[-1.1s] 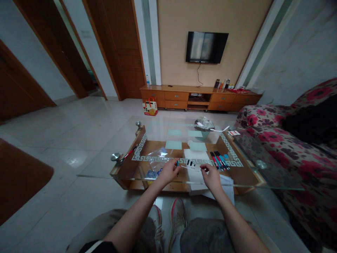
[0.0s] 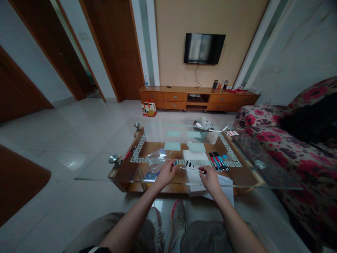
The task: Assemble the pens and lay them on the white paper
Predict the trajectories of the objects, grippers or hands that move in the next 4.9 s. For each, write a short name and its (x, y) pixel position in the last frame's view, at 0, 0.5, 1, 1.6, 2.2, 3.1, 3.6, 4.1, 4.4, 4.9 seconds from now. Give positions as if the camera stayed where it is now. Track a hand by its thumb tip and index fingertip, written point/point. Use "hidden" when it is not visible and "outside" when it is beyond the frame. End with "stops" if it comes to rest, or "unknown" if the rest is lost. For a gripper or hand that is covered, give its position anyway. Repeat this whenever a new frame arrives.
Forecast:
blue and black pen barrel: (174, 164) (175, 168) (175, 168) (175, 168) (175, 168) (170, 169) (166, 169) (165, 170) (173, 176) (181, 186)
left hand: (176, 166)/(177, 161) (166, 174)/(170, 166) (167, 182)/(166, 166) (167, 184)/(165, 166) (167, 184)/(165, 166) (170, 181)/(173, 178) (163, 177)/(169, 171) (165, 176)/(168, 169) (175, 182)/(176, 177) (180, 195)/(183, 189)
right hand: (202, 172)/(199, 169) (206, 168)/(203, 168) (209, 168)/(206, 165) (199, 184)/(205, 167) (199, 185)/(204, 167) (203, 174)/(200, 172) (204, 174)/(201, 174) (206, 168)/(203, 166) (198, 168)/(197, 167) (186, 176)/(186, 175)

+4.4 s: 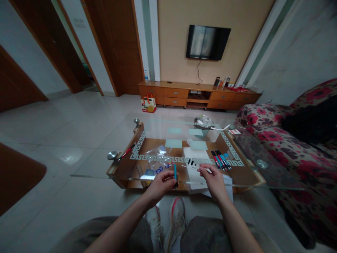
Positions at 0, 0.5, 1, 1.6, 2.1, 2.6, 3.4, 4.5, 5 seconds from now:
blue and black pen barrel: (175, 174) (184, 185) (183, 185) (183, 184) (178, 178) (178, 178) (175, 175) (172, 172) (172, 172)
left hand: (178, 181)/(178, 176) (183, 194)/(185, 188) (183, 193)/(185, 186) (183, 192)/(185, 186) (180, 185)/(179, 182) (180, 185)/(179, 182) (177, 181)/(176, 179) (172, 176)/(173, 171) (172, 176)/(174, 172)
right hand: (202, 167)/(200, 166) (189, 175)/(189, 174) (188, 177)/(186, 176) (187, 179)/(184, 178) (203, 173)/(200, 168) (202, 175)/(198, 173) (197, 171)/(199, 172) stops

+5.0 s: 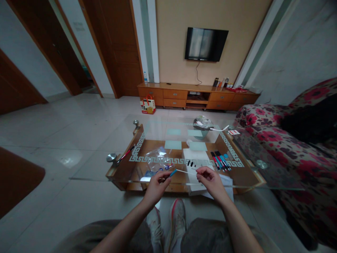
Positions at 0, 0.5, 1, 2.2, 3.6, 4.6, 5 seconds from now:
blue and black pen barrel: (172, 174) (179, 182) (176, 182) (180, 192) (176, 195) stops
thin white pen refill: (187, 172) (189, 177) (187, 180) (185, 184) (174, 179) stops
left hand: (171, 178)/(173, 173) (177, 185)/(181, 180) (176, 183)/(178, 181) (182, 198)/(184, 189) (180, 187)/(178, 186) stops
right hand: (197, 175)/(198, 173) (196, 175)/(196, 171) (192, 179)/(193, 176) (186, 183)/(187, 178) (196, 177)/(193, 169) (197, 179)/(191, 171) (195, 178)/(190, 174)

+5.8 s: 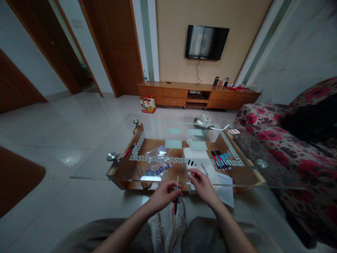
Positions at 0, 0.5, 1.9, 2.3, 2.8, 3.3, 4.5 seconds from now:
thin white pen refill: (177, 181) (182, 186) (182, 189) (181, 190) (178, 179) stops
left hand: (182, 190)/(182, 188) (184, 198)/(185, 196) (184, 199)/(185, 200) (184, 199)/(184, 201) (181, 188)/(181, 186) stops
right hand: (190, 176)/(188, 172) (188, 178)/(187, 176) (183, 186)/(183, 181) (182, 187)/(181, 181) (199, 172)/(197, 167) (193, 173)/(190, 166) (191, 170)/(186, 161)

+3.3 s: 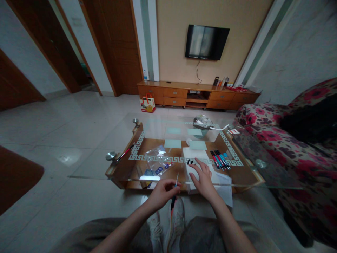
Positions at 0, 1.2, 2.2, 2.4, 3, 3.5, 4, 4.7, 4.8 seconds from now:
blue and black pen barrel: (175, 193) (174, 194) (175, 188) (175, 188) (175, 188) (171, 183) stops
black pen grip section: (189, 162) (189, 162) (185, 175) (185, 174) (184, 180) (179, 182) stops
left hand: (181, 188)/(181, 186) (181, 189)/(181, 186) (181, 189)/(182, 189) (181, 190)/(182, 188) (180, 190)/(179, 184) (175, 184)/(177, 182) stops
right hand: (192, 173)/(190, 165) (191, 169)/(186, 161) (190, 171)/(188, 166) (190, 172)/(188, 167) (186, 176)/(186, 173) (183, 183)/(183, 180) (183, 183)/(181, 181) (181, 183)/(181, 186) (181, 183)/(181, 185)

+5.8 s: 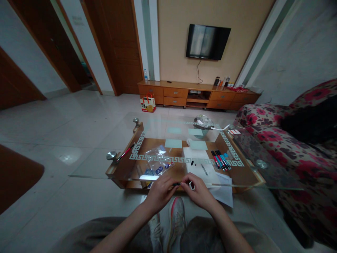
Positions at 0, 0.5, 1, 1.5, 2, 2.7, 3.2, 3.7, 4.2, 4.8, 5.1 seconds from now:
blue and black pen barrel: (176, 184) (177, 184) (176, 184) (176, 184) (176, 185) (175, 176) (176, 177) (176, 179) (175, 177) (178, 179) (178, 179)
black pen grip section: (180, 183) (181, 183) (180, 183) (180, 183) (180, 185) (181, 168) (182, 170) (184, 173) (182, 171) (186, 173) (186, 173)
right hand: (182, 183)/(183, 185) (184, 181)/(186, 188) (183, 182)/(184, 186) (182, 184)/(183, 187) (181, 185)/(182, 191) (192, 174)/(191, 165) (192, 174)/(189, 164) (196, 170)/(192, 161) (199, 167)/(198, 164) (199, 167)/(200, 163) (197, 168)/(197, 164)

